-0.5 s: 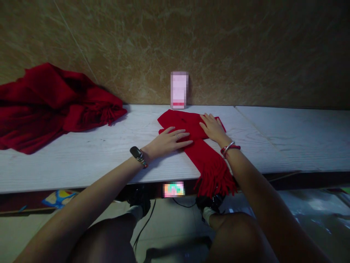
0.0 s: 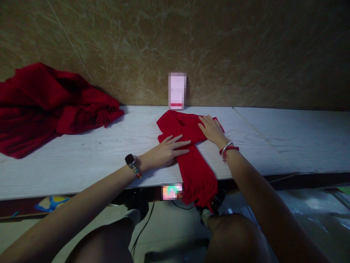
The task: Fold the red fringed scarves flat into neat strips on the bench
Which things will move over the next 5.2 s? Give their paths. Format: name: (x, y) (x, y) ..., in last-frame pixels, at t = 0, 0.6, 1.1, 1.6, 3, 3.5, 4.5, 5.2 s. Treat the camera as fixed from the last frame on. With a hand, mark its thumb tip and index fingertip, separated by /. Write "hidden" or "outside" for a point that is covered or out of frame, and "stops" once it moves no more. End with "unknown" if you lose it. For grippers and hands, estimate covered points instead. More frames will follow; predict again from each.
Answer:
left hand: (174, 157)/(188, 151) (165, 116)/(160, 110) (162, 124)/(160, 116) (182, 139)/(181, 128) (179, 138)/(184, 129) (178, 134)/(178, 123) (172, 128)/(176, 122) (171, 131)/(166, 121)
right hand: (199, 125)/(198, 117) (211, 121)/(217, 115) (216, 122)/(216, 117) (204, 124)/(206, 116) (182, 164)/(178, 164) (191, 158)/(185, 150) (190, 128)/(183, 122) (194, 135)/(195, 126)

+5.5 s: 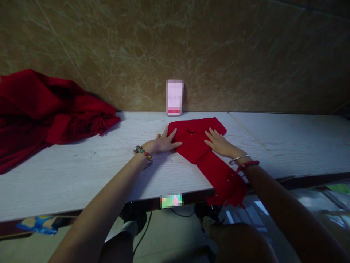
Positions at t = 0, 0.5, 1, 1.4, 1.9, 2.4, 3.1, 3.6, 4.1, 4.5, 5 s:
folded red fringed scarf: (198, 144) (212, 142) (215, 144) (213, 143) (227, 137) (243, 129) (245, 123) (248, 125) (247, 127) (251, 125) (251, 124)
left hand: (180, 143)/(175, 130) (184, 145)/(189, 139) (181, 146)/(183, 150) (187, 149)/(184, 132) (208, 143)/(203, 129) (229, 134)/(222, 123) unknown
right hand: (203, 142)/(203, 132) (209, 163)/(200, 158) (209, 169)/(202, 171) (199, 163)/(200, 144) (216, 156)/(216, 142) (240, 147)/(238, 136) (250, 139)/(247, 129) (287, 155)/(271, 147) (320, 165)/(299, 159) (292, 149)/(279, 145) (275, 149)/(272, 141)

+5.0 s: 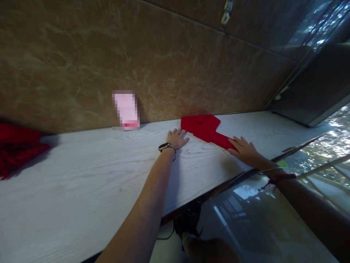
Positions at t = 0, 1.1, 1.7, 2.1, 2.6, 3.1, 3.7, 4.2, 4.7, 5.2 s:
folded red fringed scarf: (206, 129) (194, 139) stops
crumpled red fringed scarf: hidden hidden outside outside (18, 99) (138, 160) (120, 161) (167, 134) (153, 156) (144, 158)
left hand: (189, 138)/(186, 131) outside outside outside outside (50, 179)/(58, 154) (41, 174)/(37, 151) (33, 175)/(26, 151) (4, 159)/(26, 142) (94, 165)/(98, 161)
right hand: (229, 149)/(226, 141) (60, 157)/(60, 150) outside outside (52, 52)/(23, 53) (169, 116)/(166, 114) (132, 160)/(128, 154) (192, 126)/(189, 118) (121, 165)/(120, 143) (139, 151)/(136, 144)

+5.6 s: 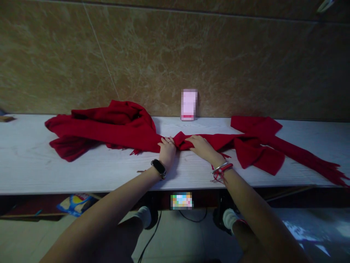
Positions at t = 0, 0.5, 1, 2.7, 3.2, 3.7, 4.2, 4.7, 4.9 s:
crumpled red fringed scarf: (205, 142) (213, 134) (224, 137) (234, 138) (227, 140) (240, 138) (233, 141) stops
heap of red fringed scarves: (108, 128) (108, 128) (108, 128) (108, 128) (108, 128) (108, 128) (122, 132) (105, 128) (94, 126)
left hand: (170, 144)/(171, 138) (173, 144)/(176, 134) (172, 143)/(177, 133) (174, 142)/(180, 132) (167, 139)/(169, 129) (167, 136)/(167, 124) (146, 136)/(133, 121) (109, 123)/(100, 112) (90, 119)/(81, 107)
right hand: (190, 148)/(183, 141) (223, 130)/(213, 125) (235, 136)/(221, 132) (228, 122)/(225, 119) (189, 143)/(184, 142) (265, 115)/(256, 108) (166, 131)/(175, 117) (124, 121)/(136, 110) (109, 122)/(122, 110)

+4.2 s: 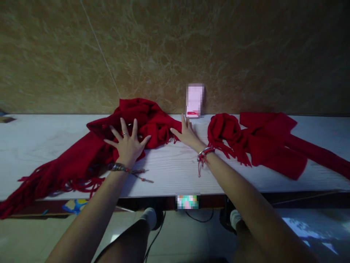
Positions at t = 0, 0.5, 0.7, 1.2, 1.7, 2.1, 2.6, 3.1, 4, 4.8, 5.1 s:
crumpled red fringed scarf: (246, 141) (246, 141) (246, 141) (246, 141) (246, 141) (234, 135) (221, 135) (208, 138) (176, 140) (181, 143) (181, 142)
heap of red fringed scarves: (123, 131) (104, 126) (92, 124) (87, 123) (91, 121) stops
left hand: (149, 136)/(135, 120) (109, 123)/(100, 111) (89, 118)/(79, 106) (83, 120)/(68, 104) (146, 150)/(149, 133) (194, 154)/(193, 138) (209, 145)/(200, 127) (206, 148)/(202, 128) (167, 153)/(166, 135) (182, 162)/(189, 153) (186, 168)/(192, 160)
right hand: (170, 130)/(179, 115) (125, 120)/(138, 108) (109, 122)/(122, 108) (120, 120)/(129, 110) (173, 142)/(172, 134) (244, 145)/(240, 136) (228, 159)/(220, 157) (242, 148)/(249, 137) (192, 163)/(187, 147) (211, 166)/(202, 160) (214, 166)/(204, 156)

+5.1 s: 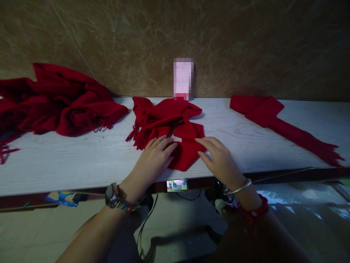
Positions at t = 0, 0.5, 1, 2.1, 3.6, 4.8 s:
left hand: (170, 153)/(177, 145) (172, 158)/(174, 146) (169, 166)/(175, 152) (174, 157)/(175, 145) (173, 148)/(177, 143) (171, 138)/(171, 141)
right hand: (199, 150)/(190, 140) (186, 156)/(179, 150) (183, 168)/(180, 164) (191, 147)/(185, 148) (185, 151)/(179, 149) (189, 149)/(183, 153)

